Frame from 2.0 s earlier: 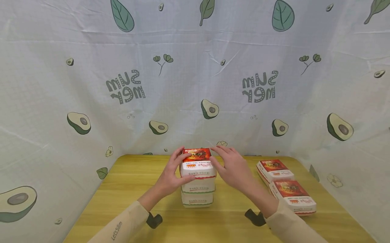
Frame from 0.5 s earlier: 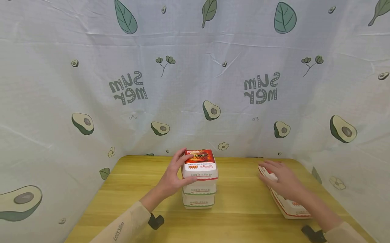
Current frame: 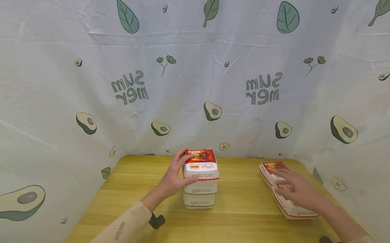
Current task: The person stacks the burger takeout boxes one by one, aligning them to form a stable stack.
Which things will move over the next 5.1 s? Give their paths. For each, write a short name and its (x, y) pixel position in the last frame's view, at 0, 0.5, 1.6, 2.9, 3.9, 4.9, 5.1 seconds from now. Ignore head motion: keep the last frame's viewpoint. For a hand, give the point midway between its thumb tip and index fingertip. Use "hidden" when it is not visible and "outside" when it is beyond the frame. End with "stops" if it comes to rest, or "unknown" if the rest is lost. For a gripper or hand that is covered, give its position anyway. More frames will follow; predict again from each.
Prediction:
red and white burger box: (295, 202) (295, 202) (291, 200) (290, 200) (288, 199) stops
right hand: (281, 182) (288, 194) (293, 204) (294, 203) (295, 202) (294, 199) (293, 198)

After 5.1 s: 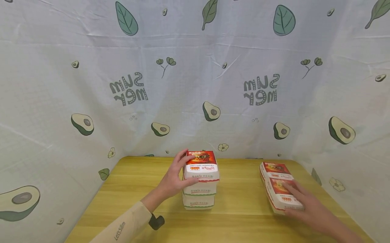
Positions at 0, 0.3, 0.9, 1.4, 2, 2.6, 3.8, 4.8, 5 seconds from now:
red and white burger box: (285, 196) (282, 192) (269, 177) (255, 164) (243, 153) (230, 146) (208, 147) (204, 151) (204, 150)
right hand: (291, 198) (289, 194) (277, 181) (264, 169) (252, 157) (238, 150) (212, 150) stops

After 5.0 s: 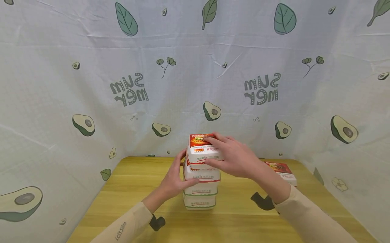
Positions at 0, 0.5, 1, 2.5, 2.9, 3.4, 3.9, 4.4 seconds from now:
left hand: (200, 165) (201, 165) (199, 165) (199, 151) stops
right hand: (212, 151) (212, 152) (210, 153) (210, 153) (210, 153) (213, 149) (226, 141) (237, 140)

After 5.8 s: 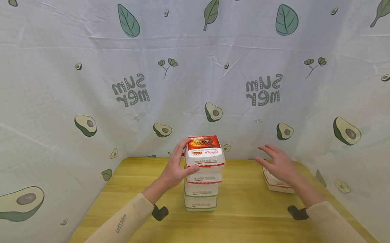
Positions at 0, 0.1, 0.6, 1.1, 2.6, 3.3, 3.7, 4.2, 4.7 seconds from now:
red and white burger box: (280, 179) (280, 179) (280, 179) (280, 179) (280, 178) (279, 178) (280, 177) (276, 172) (270, 163)
right hand: (266, 154) (268, 156) (273, 161) (279, 168) (284, 178) (284, 177) (284, 175) (282, 169) (277, 162)

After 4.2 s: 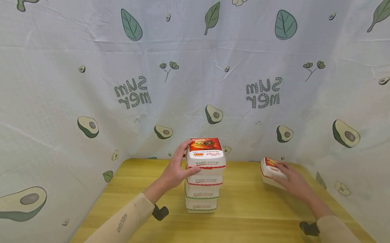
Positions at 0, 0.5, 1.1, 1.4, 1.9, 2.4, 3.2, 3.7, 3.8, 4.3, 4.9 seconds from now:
red and white burger box: (276, 173) (270, 164) (259, 153) (254, 150) (247, 142) (239, 134) (223, 131) (213, 132) (210, 133) (205, 136) (204, 136)
right hand: (282, 171) (277, 163) (266, 155) (262, 152) (256, 145) (248, 137) (230, 133) (217, 133) (215, 134) (210, 136) (210, 136)

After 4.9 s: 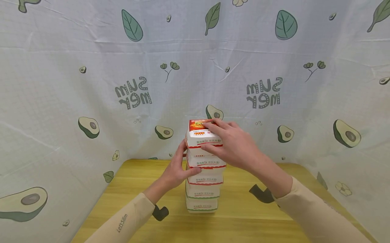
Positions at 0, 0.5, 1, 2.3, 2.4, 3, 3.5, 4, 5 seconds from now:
left hand: (201, 154) (198, 145) (200, 140) (198, 140) (198, 140) (198, 141) (199, 141) (198, 142) (191, 148)
right hand: (210, 136) (210, 136) (210, 135) (211, 134) (211, 134) (213, 134) (214, 133) (216, 132) (233, 133)

